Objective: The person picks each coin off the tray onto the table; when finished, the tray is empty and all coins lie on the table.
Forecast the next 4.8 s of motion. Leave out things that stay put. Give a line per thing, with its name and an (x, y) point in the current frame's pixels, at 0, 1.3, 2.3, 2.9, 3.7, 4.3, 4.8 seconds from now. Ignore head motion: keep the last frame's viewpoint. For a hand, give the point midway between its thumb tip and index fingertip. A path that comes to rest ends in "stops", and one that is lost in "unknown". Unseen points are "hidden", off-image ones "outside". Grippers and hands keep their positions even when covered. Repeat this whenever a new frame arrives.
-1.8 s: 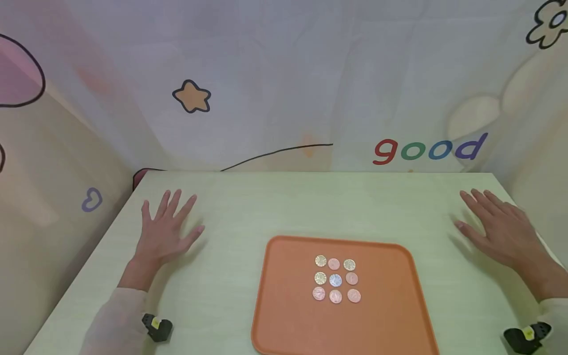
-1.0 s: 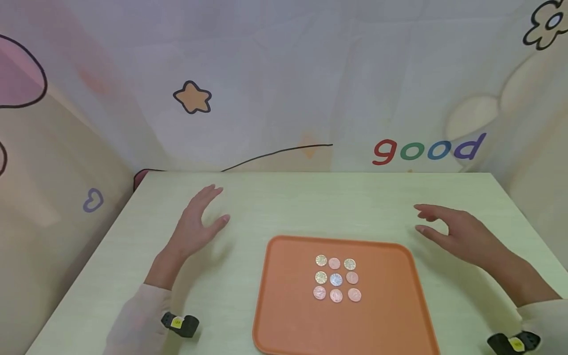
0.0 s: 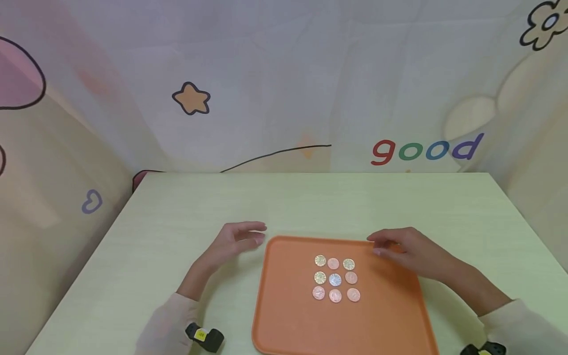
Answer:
left hand: (267, 230) (276, 243) stops
right hand: (368, 244) (353, 260) (345, 262) stops

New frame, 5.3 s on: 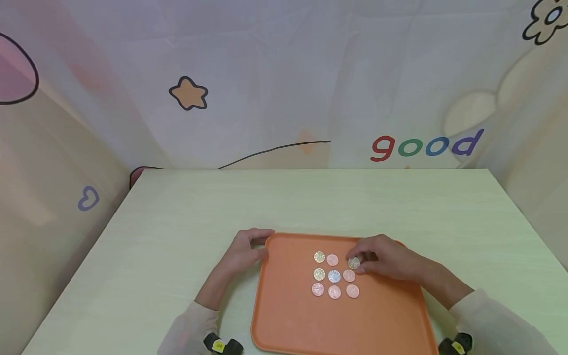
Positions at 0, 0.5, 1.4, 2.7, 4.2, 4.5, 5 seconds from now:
gold coin: (354, 263) (356, 260) (359, 246) (402, 232) (418, 238) stops
right hand: (350, 262) (351, 260) (353, 245) (393, 229) (412, 234) stops

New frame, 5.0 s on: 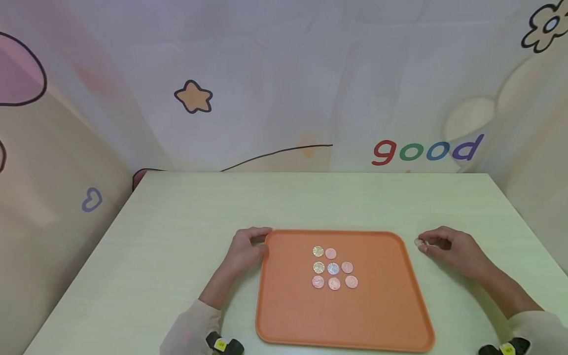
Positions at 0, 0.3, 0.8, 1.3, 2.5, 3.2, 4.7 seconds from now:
right hand: (413, 238) (413, 238) (415, 236) (401, 241) (352, 252) (348, 257) (344, 259)

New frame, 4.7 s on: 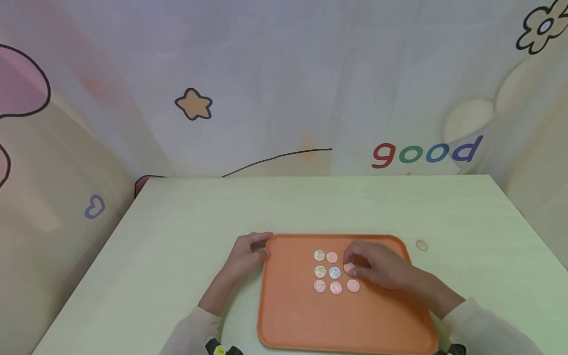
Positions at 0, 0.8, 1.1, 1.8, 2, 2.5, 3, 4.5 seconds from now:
copper coin: (350, 268) (350, 268) (351, 267) (353, 264) (352, 263) (353, 258) (368, 251) (429, 236)
right hand: (346, 263) (344, 265) (345, 264) (346, 261) (346, 259) (348, 255) (361, 248) (420, 235)

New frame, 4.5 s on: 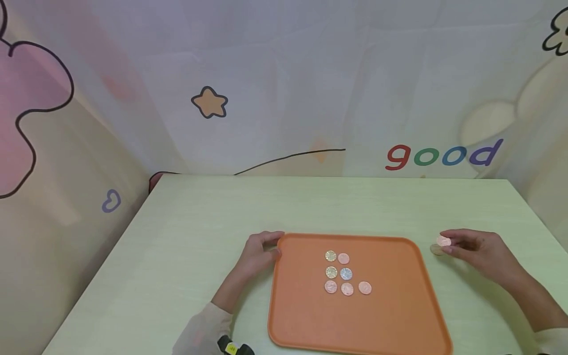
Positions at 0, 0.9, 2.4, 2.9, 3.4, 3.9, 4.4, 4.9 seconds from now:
copper coin: (444, 241) (456, 249) stops
right hand: (435, 239) (447, 245) (442, 246) (443, 245) (449, 246) (426, 250) (383, 269) (364, 282)

